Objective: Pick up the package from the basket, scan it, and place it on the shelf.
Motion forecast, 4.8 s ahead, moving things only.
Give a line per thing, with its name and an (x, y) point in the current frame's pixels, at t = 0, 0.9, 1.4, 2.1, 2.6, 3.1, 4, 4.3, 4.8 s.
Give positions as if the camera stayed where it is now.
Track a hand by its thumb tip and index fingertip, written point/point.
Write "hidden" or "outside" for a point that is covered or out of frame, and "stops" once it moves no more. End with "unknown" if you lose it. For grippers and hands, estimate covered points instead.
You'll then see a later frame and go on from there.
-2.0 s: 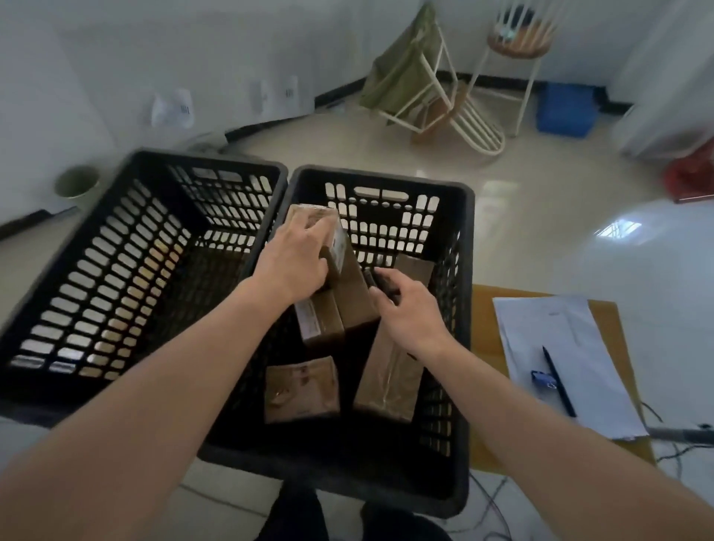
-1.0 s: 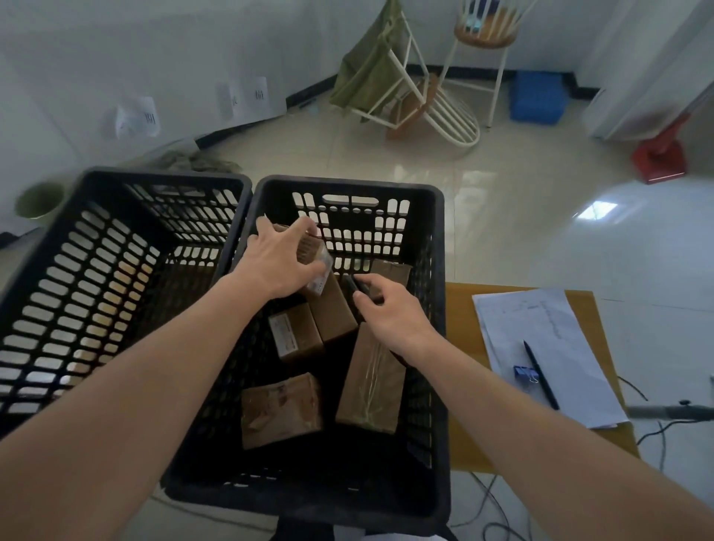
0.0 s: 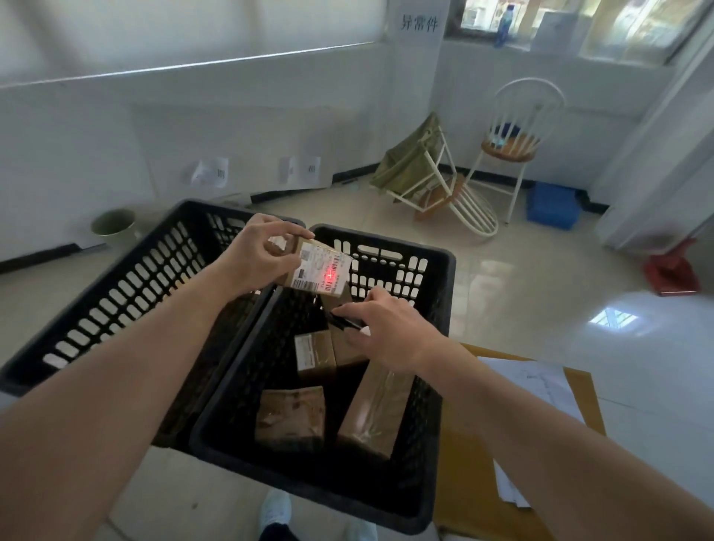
small cardboard box with barcode label: (315, 267) (311, 273) (313, 274) (326, 256) (332, 252) (330, 242) (42, 307) outside hidden
black handheld barcode scanner: (346, 321) (367, 325) (367, 322) (362, 324) (368, 326) (368, 322) hidden hidden hidden
left hand: (298, 257)/(313, 238) (309, 244)/(325, 223) (309, 242)/(326, 226) (312, 256)/(322, 234) (314, 260)/(323, 229) (311, 252)/(318, 210) (34, 382)/outside outside unknown
right hand: (344, 329)/(333, 305) (374, 339)/(363, 324) (377, 335)/(361, 322) (372, 335)/(354, 317) (371, 342)/(354, 314) (368, 332)/(354, 307) (111, 289)/(97, 241) outside unknown

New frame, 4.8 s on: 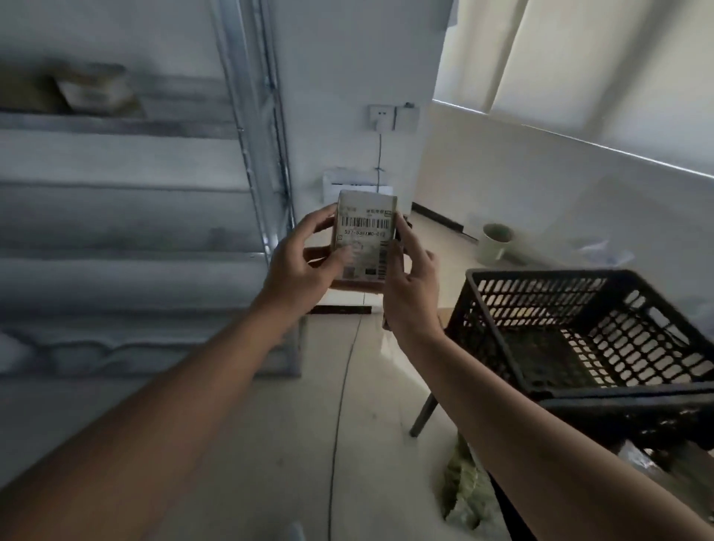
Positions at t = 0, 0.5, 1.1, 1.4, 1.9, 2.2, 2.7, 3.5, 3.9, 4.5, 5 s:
small cardboard box with barcode label: (364, 240) (76, 215) outside outside outside outside outside outside outside outside outside
black handheld barcode scanner: hidden (130, 230) outside outside outside outside outside outside outside outside outside
left hand: (348, 247)/(338, 205) (67, 224)/(38, 180) outside outside outside outside outside outside outside outside outside
right hand: (392, 244)/(400, 213) (121, 214)/(120, 180) outside outside outside outside outside outside outside outside outside

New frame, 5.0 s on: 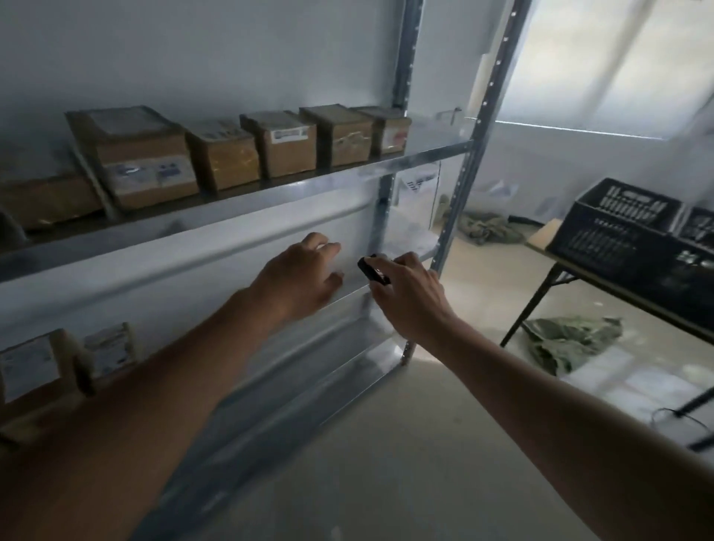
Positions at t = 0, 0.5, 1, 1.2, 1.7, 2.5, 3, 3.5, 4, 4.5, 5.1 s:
worn cardboard box with torn label: hidden hidden hidden hidden (710, 257) (710, 257) (709, 258) outside outside outside outside
black handheld barcode scanner: (374, 270) (593, 262) (708, 246) outside outside outside outside outside outside outside outside
left hand: (341, 270)/(335, 241) (569, 259)/(557, 231) (681, 236)/(676, 219) outside outside outside (706, 263)/(710, 258) (713, 254)/(713, 244) outside outside outside
right hand: (374, 279)/(366, 253) (594, 272)/(592, 246) (702, 252)/(705, 236) outside outside outside outside outside outside outside outside

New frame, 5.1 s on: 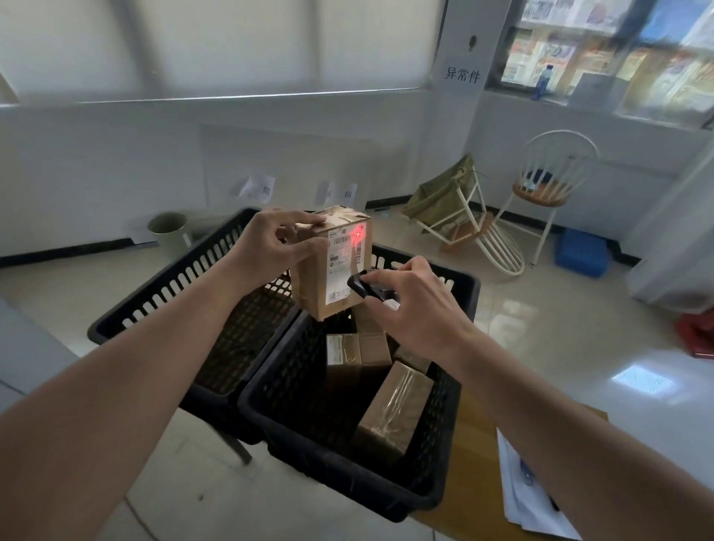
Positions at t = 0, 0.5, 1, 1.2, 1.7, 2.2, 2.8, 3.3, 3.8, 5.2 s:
worn cardboard box with torn label: (332, 262) (328, 256) (324, 255) (324, 256) (279, 240) (162, 224) outside hidden hidden hidden
black handheld barcode scanner: (369, 288) (372, 296) (373, 302) (380, 276) (323, 194) (213, 176) outside hidden hidden hidden
left hand: (327, 238)/(324, 218) (328, 231)/(328, 213) (325, 229)/(326, 212) (317, 215)/(319, 204) (221, 182)/(240, 191) (120, 193)/(115, 196) outside unknown
right hand: (367, 295)/(360, 269) (370, 303)/(362, 275) (369, 308)/(361, 281) (372, 282)/(368, 256) (327, 208)/(331, 189) (211, 196)/(224, 173) outside unknown

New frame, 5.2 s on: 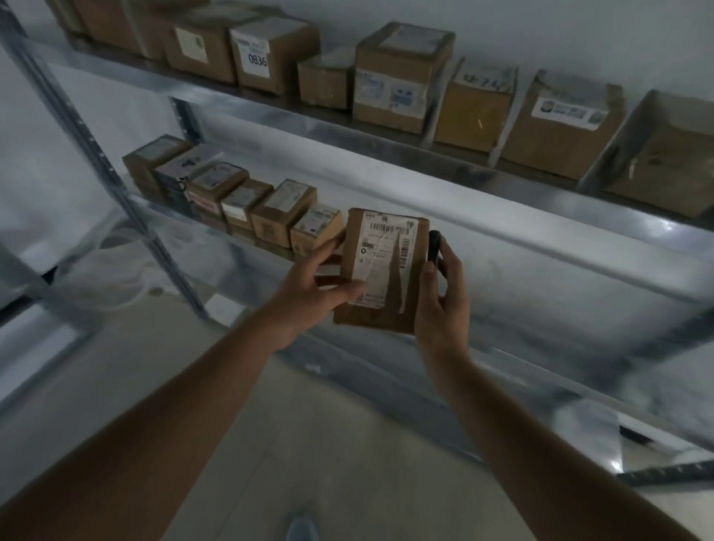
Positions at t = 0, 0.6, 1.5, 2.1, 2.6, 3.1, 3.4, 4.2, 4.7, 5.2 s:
worn cardboard box with torn label: (382, 270) (374, 258) (367, 255) (362, 251) (355, 244) (355, 244) (355, 244) hidden hidden hidden
black handheld barcode scanner: (434, 248) (410, 242) (392, 241) (386, 236) (406, 230) (513, 320) outside hidden hidden hidden
left hand: (365, 285)/(355, 235) (358, 252)/(353, 216) (347, 244)/(353, 221) (345, 241)/(347, 211) (369, 224)/(390, 200) (472, 298)/(505, 267) (658, 486)/(682, 436) unknown
right hand: (429, 262)/(441, 241) (406, 249)/(415, 239) (389, 244)/(396, 239) (385, 235)/(390, 231) (398, 236)/(412, 225) (500, 327)/(521, 299) outside unknown

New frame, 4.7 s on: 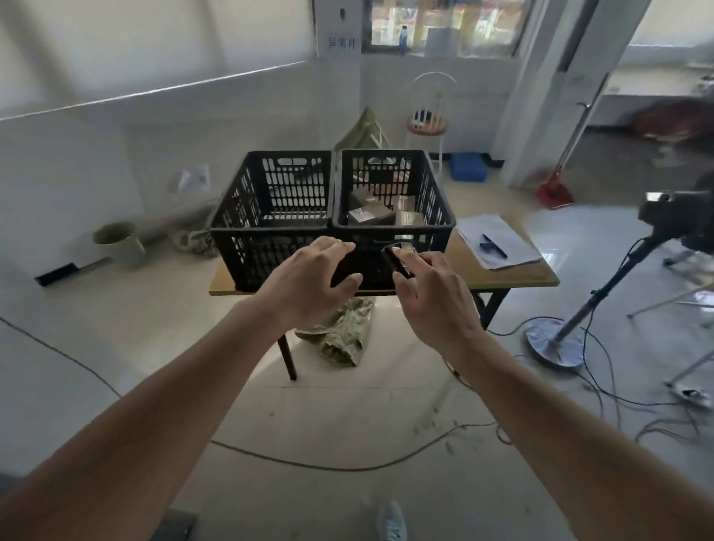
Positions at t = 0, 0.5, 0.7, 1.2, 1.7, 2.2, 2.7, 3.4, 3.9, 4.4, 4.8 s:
small flat cardboard box with white label: (361, 216) (361, 216) (361, 216) (361, 216) (368, 218) (380, 209) (379, 169) (372, 134) (362, 125) (354, 126) (350, 127)
black handheld barcode scanner: (396, 260) (408, 200) (399, 189) (391, 189) (389, 193) (398, 174) (401, 153) (398, 147) (396, 134) (389, 134) (381, 130)
left hand: (360, 273)/(350, 238) (386, 210)/(377, 194) (379, 199)/(375, 186) (375, 205)/(374, 196) (363, 224)/(376, 208) (387, 186)/(376, 191) (373, 155)/(367, 157) (368, 118)/(359, 109) (360, 101)/(350, 91) (353, 99)/(346, 94) (348, 101)/(342, 97)
right hand: (396, 272)/(398, 245) (409, 205)/(409, 191) (399, 194)/(399, 181) (391, 191)/(391, 184) (390, 194)/(388, 189) (398, 176)/(396, 169) (403, 155)/(400, 146) (402, 148)/(393, 141) (399, 139)/(390, 134) (391, 140)/(381, 135) (382, 138)/(373, 131)

